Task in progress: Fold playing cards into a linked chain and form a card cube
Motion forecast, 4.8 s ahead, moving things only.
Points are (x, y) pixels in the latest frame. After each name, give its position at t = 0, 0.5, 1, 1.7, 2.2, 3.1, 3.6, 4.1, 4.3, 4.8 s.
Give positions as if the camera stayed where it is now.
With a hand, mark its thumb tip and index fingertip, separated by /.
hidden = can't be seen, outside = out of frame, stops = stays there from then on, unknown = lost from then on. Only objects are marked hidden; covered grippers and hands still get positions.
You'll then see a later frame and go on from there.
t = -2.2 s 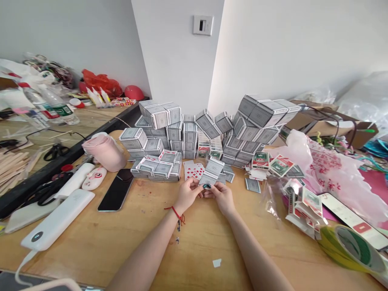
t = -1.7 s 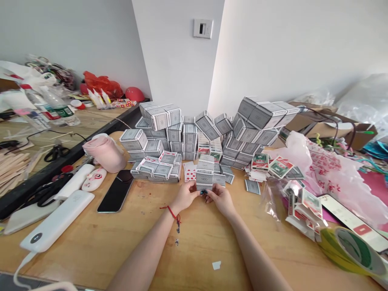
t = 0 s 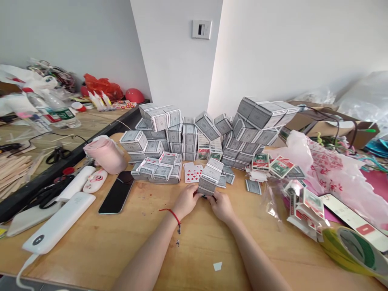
linked chain of folded playing cards: (210, 177) (209, 178) (208, 203) (184, 232) (187, 238) (188, 209) (192, 197) (192, 196) (192, 199) (192, 202)
left hand: (200, 195)/(201, 194) (199, 195)/(201, 196) (198, 188)/(201, 191) (197, 185)/(200, 188) (201, 190)/(196, 196) (200, 190)/(203, 189) (196, 184)/(197, 187) (194, 181)/(193, 188) (197, 185)/(199, 191) (199, 188)/(199, 198)
right hand: (208, 197)/(205, 199) (208, 197)/(207, 201) (210, 190)/(205, 189) (207, 190)/(208, 194) (205, 192)/(207, 195) (222, 184)/(221, 184) (215, 188)/(218, 185) (214, 188)/(215, 185) stops

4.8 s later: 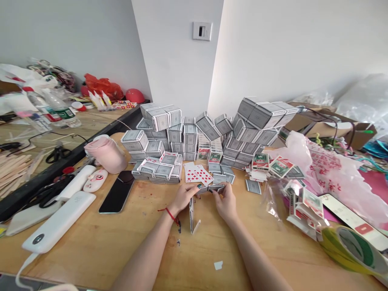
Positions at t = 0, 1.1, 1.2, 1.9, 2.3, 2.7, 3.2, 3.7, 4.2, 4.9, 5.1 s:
linked chain of folded playing cards: (193, 201) (195, 202) (196, 202) (194, 195) (196, 197) (197, 198) (197, 198) (198, 200) (198, 216) (192, 212) (192, 212)
folded gray-backed playing card: (219, 179) (219, 179) (219, 179) (219, 179) (220, 177) (222, 179) (226, 184) (217, 184) (212, 186) stops
left hand: (199, 187)/(199, 198) (200, 188)/(203, 195) (201, 188)/(202, 196) (193, 181)/(197, 176) (195, 186)/(200, 179) (196, 191)/(204, 180) (197, 193)/(203, 178) (200, 193)/(206, 181) (203, 193)/(206, 178) (198, 186)/(200, 175) (197, 185)/(199, 174)
right hand: (213, 190)/(218, 188) (213, 196)/(212, 186) (213, 197)/(212, 185) (222, 187)/(227, 179) (223, 186)/(226, 180) (226, 182)/(227, 182) (227, 184)/(231, 180) (216, 188)/(220, 189) (211, 189)/(208, 183) (211, 190)/(207, 187) (211, 190)/(207, 187)

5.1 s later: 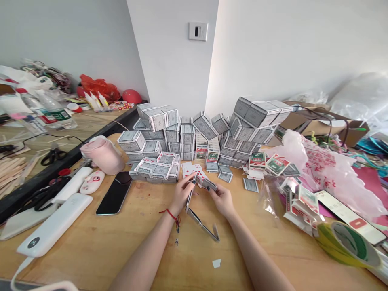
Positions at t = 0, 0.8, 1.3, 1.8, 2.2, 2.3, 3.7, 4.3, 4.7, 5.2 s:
left hand: (194, 184)/(196, 174) (193, 183)/(196, 174) (194, 184)/(197, 175) (197, 186)/(201, 177) (198, 187)/(203, 180) (198, 187)/(203, 180) (199, 189)/(204, 183) (201, 191)/(205, 183) (201, 191)/(205, 184) (200, 189)/(203, 180)

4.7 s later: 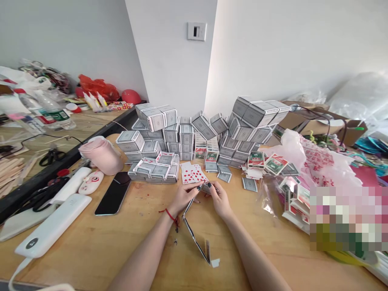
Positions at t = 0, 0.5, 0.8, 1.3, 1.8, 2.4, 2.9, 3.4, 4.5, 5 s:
linked chain of folded playing cards: (184, 216) (184, 216) (183, 215) (184, 214) (185, 213) (187, 210) (188, 207) (192, 196) (195, 195) (195, 193)
folded gray-backed playing card: (224, 176) (224, 176) (224, 176) (224, 176) (224, 175) (227, 173) (226, 179) (227, 176) (208, 183) (209, 186)
left hand: (200, 191)/(204, 183) (199, 189)/(202, 180) (199, 188)/(203, 185) (198, 186)/(200, 180) (192, 183)/(195, 176) (190, 180)/(191, 172) (188, 182)/(193, 172) (227, 242)/(213, 226) (194, 182)/(194, 188) (191, 182)/(194, 184)
right hand: (210, 186)/(205, 185) (206, 189)/(204, 186) (206, 191)/(205, 188) (212, 196)/(208, 185) (218, 184)/(218, 176) (227, 181)/(229, 174) (226, 178)/(227, 177) (225, 178)/(230, 176) (211, 188)/(209, 180) (211, 186)/(210, 186)

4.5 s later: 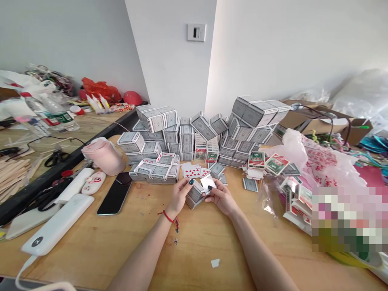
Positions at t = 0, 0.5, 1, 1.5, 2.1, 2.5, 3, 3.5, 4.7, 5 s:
left hand: (193, 182)/(194, 188) (191, 182)/(194, 185) (194, 182)/(196, 187) (194, 182)/(196, 187) (194, 182)/(195, 188) (194, 182)/(196, 178) (194, 182)/(196, 179) (195, 183)/(197, 180) (198, 186)/(199, 180) (204, 193)/(200, 175)
right hand: (211, 188)/(209, 180) (211, 186)/(210, 186) (212, 185)/(208, 176) (212, 185)/(209, 175) (215, 185)/(212, 175) (215, 186)/(212, 173) (215, 187)/(211, 175) (214, 188)/(209, 175) (209, 193)/(208, 176) (210, 191)/(211, 174)

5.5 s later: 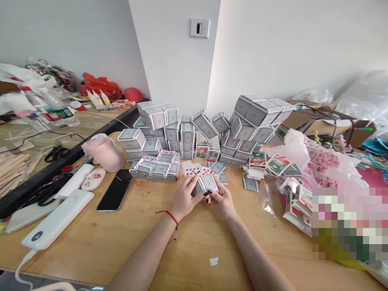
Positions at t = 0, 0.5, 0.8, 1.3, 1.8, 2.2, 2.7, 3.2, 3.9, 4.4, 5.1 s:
linked chain of folded playing cards: (201, 187) (202, 188) (203, 188) (205, 186) (204, 206) (203, 210) stops
left hand: (205, 193)/(201, 173) (206, 197)/(202, 176) (208, 199)/(203, 177) (188, 178)/(191, 171) (190, 178)/(192, 172) (190, 185)/(194, 176) (191, 182)/(195, 178) (193, 182)/(197, 181) (197, 183)/(200, 183) (195, 183)/(199, 185) (186, 176)/(197, 186)
right hand: (210, 191)/(213, 174) (209, 191)/(213, 173) (207, 191)/(212, 172) (217, 186)/(223, 169) (218, 189)/(220, 170) (221, 185)/(220, 172) (215, 186)/(211, 179) (215, 185)/(209, 184) (212, 190)/(207, 190) (210, 189)/(206, 189) (216, 182)/(217, 176)

